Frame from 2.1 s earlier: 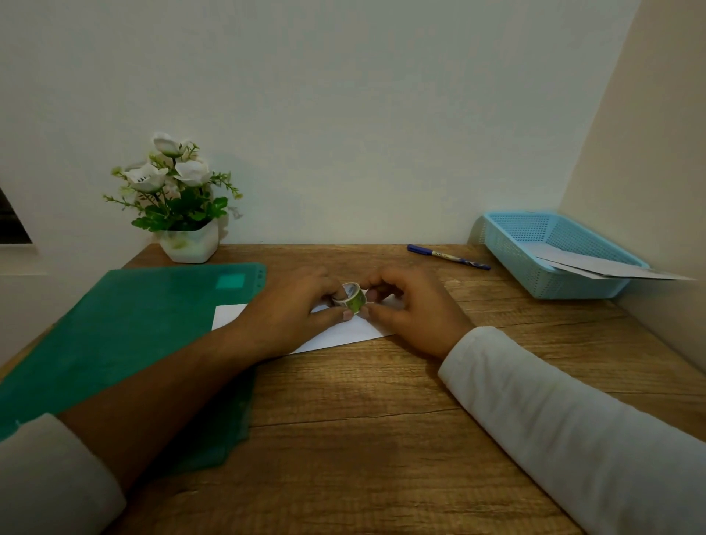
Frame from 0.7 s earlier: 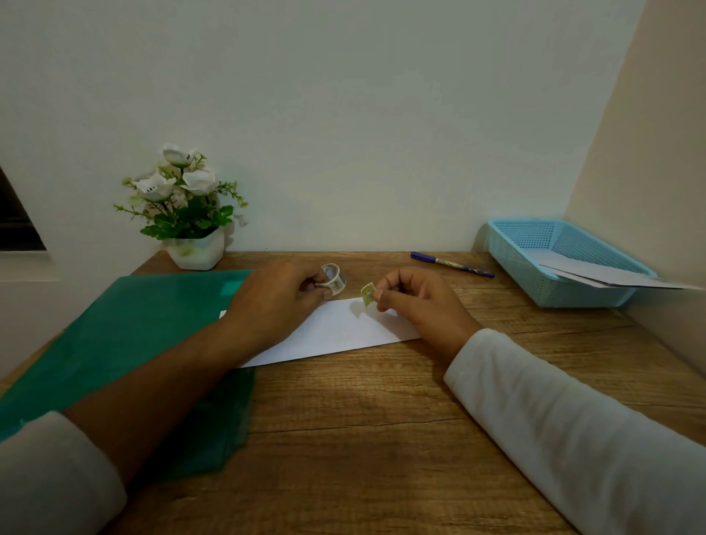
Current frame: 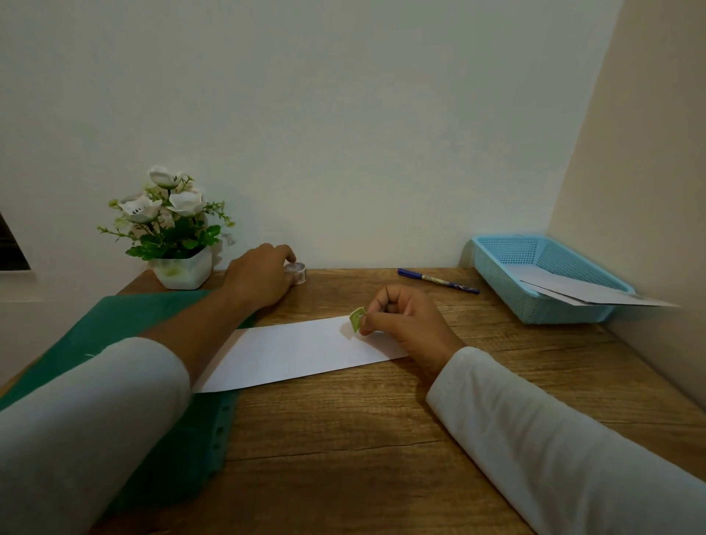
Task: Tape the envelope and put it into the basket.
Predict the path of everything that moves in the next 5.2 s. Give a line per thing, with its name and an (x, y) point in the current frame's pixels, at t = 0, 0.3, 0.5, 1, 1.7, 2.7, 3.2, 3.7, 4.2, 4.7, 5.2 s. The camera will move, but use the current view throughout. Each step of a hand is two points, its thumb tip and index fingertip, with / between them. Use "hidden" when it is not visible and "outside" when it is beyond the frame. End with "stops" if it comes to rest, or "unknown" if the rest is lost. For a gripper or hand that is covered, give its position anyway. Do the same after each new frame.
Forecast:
green stamp-like piece of tape: (357, 319) (359, 330) (354, 328) (352, 310) (411, 284) (373, 316) stops
left hand: (301, 268)/(295, 260) (362, 310)/(364, 288) (350, 315)/(360, 291) (344, 306)/(346, 301) (355, 338)/(361, 325) (368, 328)/(363, 318) (366, 326)/(369, 307) (365, 325)/(372, 307) (365, 326)/(365, 305) stops
right hand: (362, 327)/(368, 318) (362, 328)/(365, 319) (354, 330)/(358, 310) (354, 317)/(362, 293) (418, 290)/(420, 281) (379, 313)/(381, 312) (381, 309)/(377, 311) (397, 304)/(398, 305) (374, 319)/(367, 315) (369, 331)/(359, 319) (368, 330)/(365, 321)

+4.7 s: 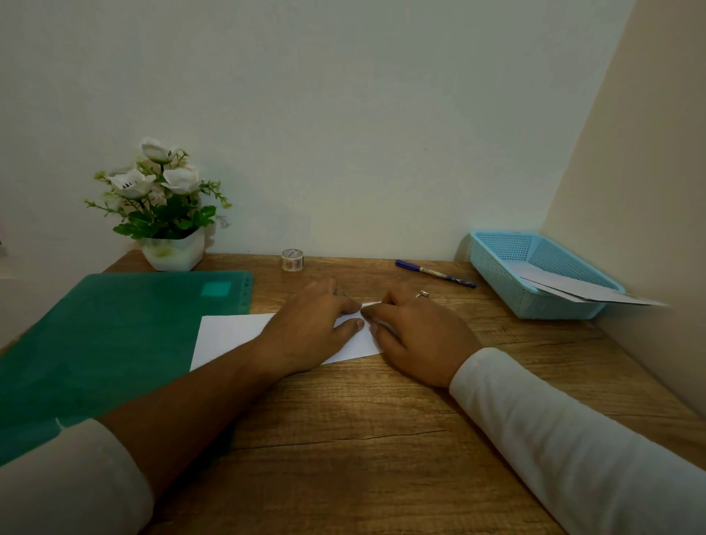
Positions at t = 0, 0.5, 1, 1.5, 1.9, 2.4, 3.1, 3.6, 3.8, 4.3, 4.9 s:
white envelope: (302, 336) (302, 336) (302, 336) (302, 336) (302, 336) (302, 336) (302, 336) (297, 345) (302, 342) (346, 300) (361, 284)
green stamp-like piece of tape: (373, 309) (373, 309) (373, 309) (373, 309) (373, 309) (373, 309) (373, 309) (370, 311) (379, 308) (427, 276) (449, 273)
left hand: (366, 313)/(365, 295) (364, 315)/(364, 295) (364, 315)/(362, 296) (361, 313)/(361, 295) (361, 314)/(363, 295) (362, 315)/(363, 296) (364, 318)/(363, 297) (287, 350)/(272, 315) (286, 322)/(277, 315) (266, 267)/(254, 236) (264, 269)/(255, 285)
right hand: (371, 321)/(360, 308) (370, 320)/(365, 311) (368, 319)/(384, 318) (370, 319)/(360, 309) (368, 316)/(382, 315) (368, 318)/(361, 310) (367, 326)/(375, 324) (360, 334)/(380, 299) (367, 323)/(393, 281) (435, 282)/(433, 280) (458, 283)/(464, 285)

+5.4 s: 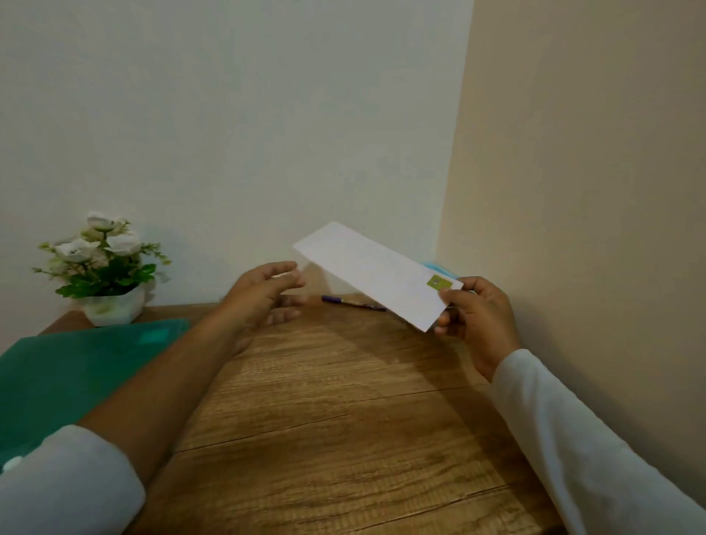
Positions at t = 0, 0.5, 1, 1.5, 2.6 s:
white envelope: (375, 272) (464, 291) (448, 297) (448, 298) (442, 300)
green stamp-like piece of tape: (439, 283) (508, 297) hidden hidden hidden
left hand: (299, 275)/(299, 268) (425, 305)/(422, 289) (450, 321)/(446, 296) (443, 320)/(440, 298) (177, 373)/(159, 351)
right hand: (444, 294)/(445, 289) (504, 297)/(501, 297) (482, 297)/(489, 307) (470, 299)/(475, 309) (251, 372)/(265, 347)

